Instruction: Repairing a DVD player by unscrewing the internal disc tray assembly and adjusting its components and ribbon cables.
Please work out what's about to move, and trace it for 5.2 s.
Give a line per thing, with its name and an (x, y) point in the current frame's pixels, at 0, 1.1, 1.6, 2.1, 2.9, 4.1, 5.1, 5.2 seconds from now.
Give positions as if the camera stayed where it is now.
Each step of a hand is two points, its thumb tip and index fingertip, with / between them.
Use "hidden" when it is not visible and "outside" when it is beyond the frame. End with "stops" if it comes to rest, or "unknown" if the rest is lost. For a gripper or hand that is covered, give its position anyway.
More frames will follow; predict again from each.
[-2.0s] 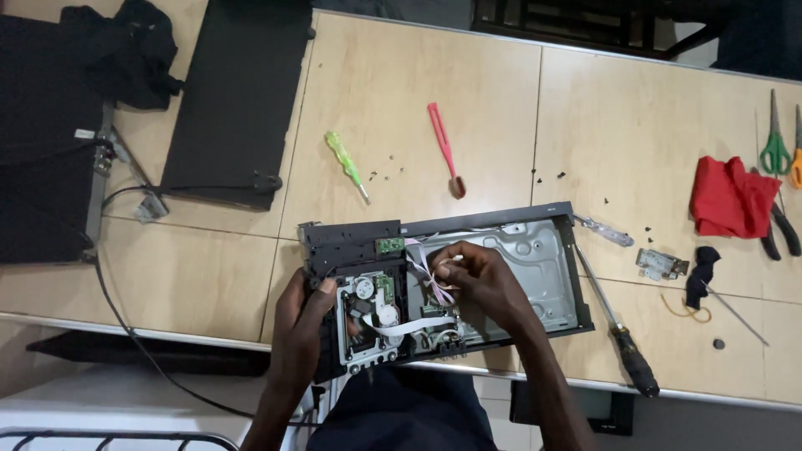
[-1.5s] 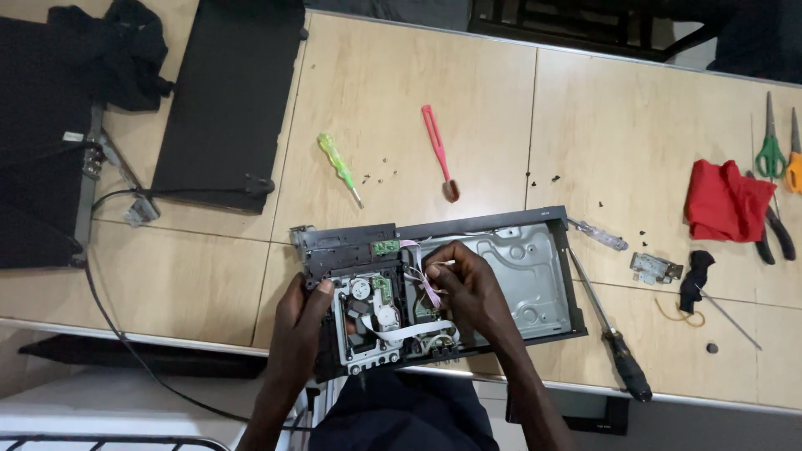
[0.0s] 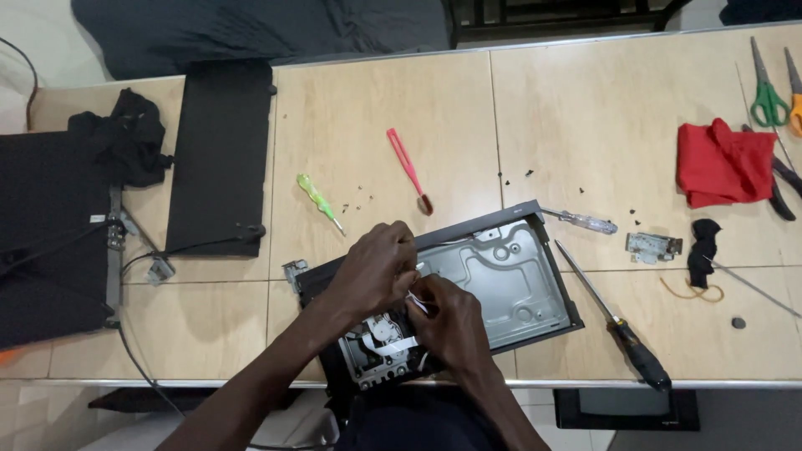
black disc tray assembly: (373, 332) (370, 329) (370, 329) (359, 320) (356, 316) (347, 320) stops
peach ribbon cable with white connector: (417, 298) (415, 277) (401, 268) (401, 278) (401, 282) (401, 292) stops
left hand: (417, 279)/(407, 272) (403, 271)/(392, 272) (396, 267)/(385, 261) (329, 332)/(317, 335) (324, 316)/(323, 314) (317, 315)/(320, 342) stops
right hand: (403, 302)/(413, 295) (416, 299)/(423, 280) (410, 275)/(407, 264) (406, 280)/(403, 279) (407, 279)/(402, 277) (403, 292)/(405, 290) stops

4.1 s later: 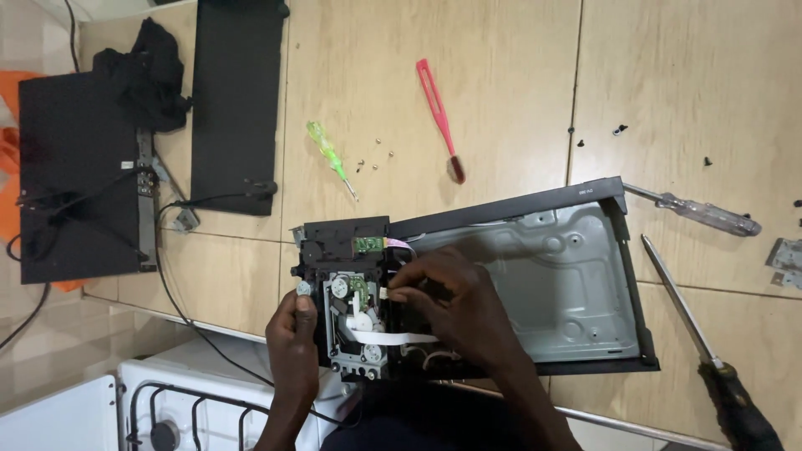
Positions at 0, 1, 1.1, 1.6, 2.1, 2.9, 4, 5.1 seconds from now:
peach ribbon cable with white connector: (386, 293) (389, 289) (392, 289) (398, 297) (396, 296) (392, 297) (396, 287) (410, 280)
left hand: (305, 295)/(309, 324) (306, 296)/(310, 323) (304, 295)/(310, 322) (302, 297)/(313, 320) (303, 297)/(312, 321) (304, 296)/(311, 322) (298, 316)/(293, 301) (311, 308)/(315, 294)
right hand: (388, 294)/(393, 291) (394, 294)/(401, 291) (397, 293)/(401, 287) (396, 302)/(404, 309) (390, 298)/(393, 300) (388, 305)/(386, 300) (385, 295)/(383, 288) (399, 297)/(385, 283)

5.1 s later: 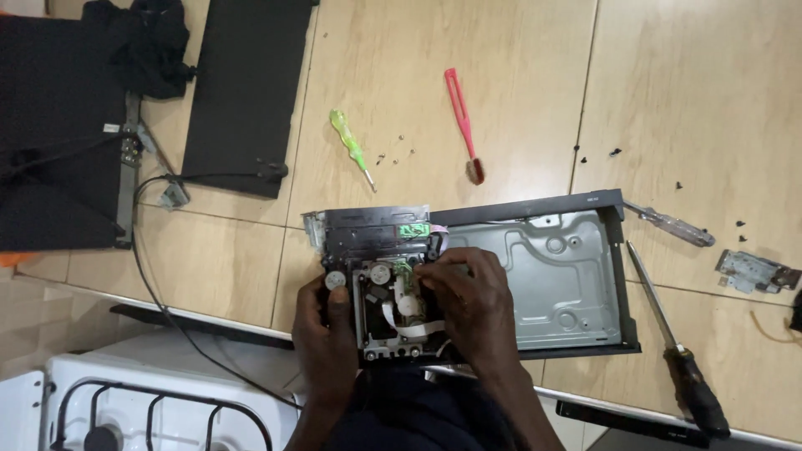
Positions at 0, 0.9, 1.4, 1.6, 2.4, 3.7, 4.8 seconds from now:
peach ribbon cable with white connector: (417, 272) (440, 271) stops
thin metal rod tool: hidden hidden outside outside hidden (445, 282) (432, 286)
left hand: (338, 289)/(333, 278) (338, 284)/(338, 277) (342, 285)/(339, 278) (342, 287)/(338, 282) (358, 277)/(347, 277) (351, 283)/(347, 287) (352, 283)/(345, 286)
right hand: (427, 282)/(419, 267) (479, 277)/(475, 267) (755, 319)/(757, 311) outside (730, 369)/(729, 360) (447, 309)/(440, 294) (442, 308)/(435, 292)

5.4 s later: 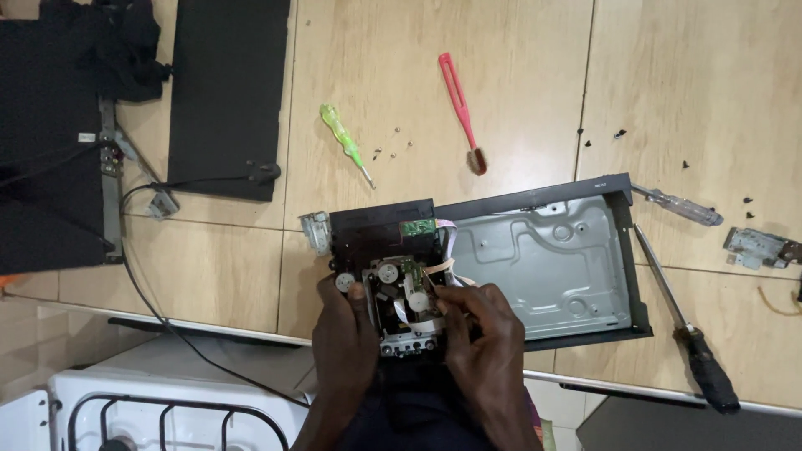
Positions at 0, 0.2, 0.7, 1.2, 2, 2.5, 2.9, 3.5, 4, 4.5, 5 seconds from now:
thin metal rod tool: (434, 287) (430, 288) (433, 290) (434, 292) (434, 292) (436, 294) (444, 297) (457, 275) (466, 266) (467, 264) (536, 239)
left hand: (358, 288)/(349, 285) (357, 286)/(351, 288) (356, 288)/(350, 287) (357, 286)/(350, 288) (413, 284)/(346, 285) (414, 282)/(345, 283) (415, 284)/(345, 287) (413, 274)/(352, 285) stops
right hand: (445, 305)/(435, 291) (444, 306)/(433, 291) (449, 306)/(438, 299) (446, 310)/(440, 302) (447, 308)/(441, 299) (448, 303)/(438, 302) (456, 307)/(448, 298) (451, 295)/(447, 280) (450, 296)/(441, 285) (450, 294)/(440, 292) (479, 277)/(483, 261)

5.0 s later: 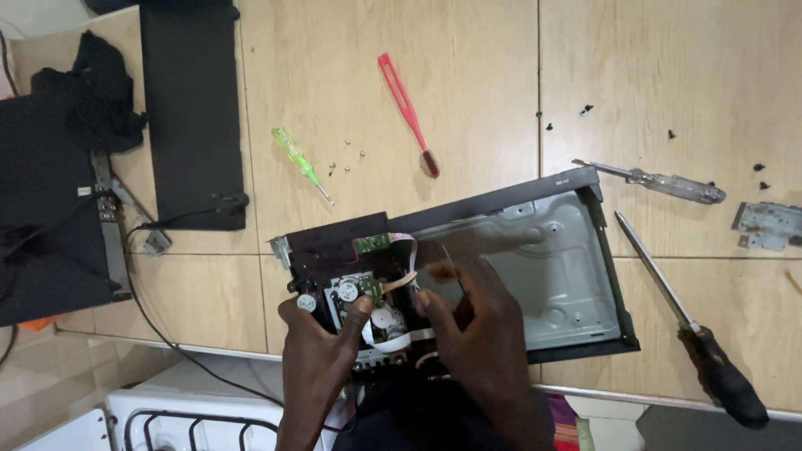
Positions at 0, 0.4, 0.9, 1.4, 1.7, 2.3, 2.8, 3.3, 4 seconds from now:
thin metal rod tool: (449, 259) (417, 259) (396, 275) (396, 277) (417, 280) (387, 308) (388, 309) (383, 315) (399, 320)
right hand: (423, 295)/(428, 277) (401, 286)/(407, 269) (404, 288)/(395, 282) (401, 289)/(391, 287) (422, 306)/(414, 273) (399, 335)/(394, 323) (400, 329)/(396, 318) (394, 331)/(388, 324) (407, 342)/(407, 361)

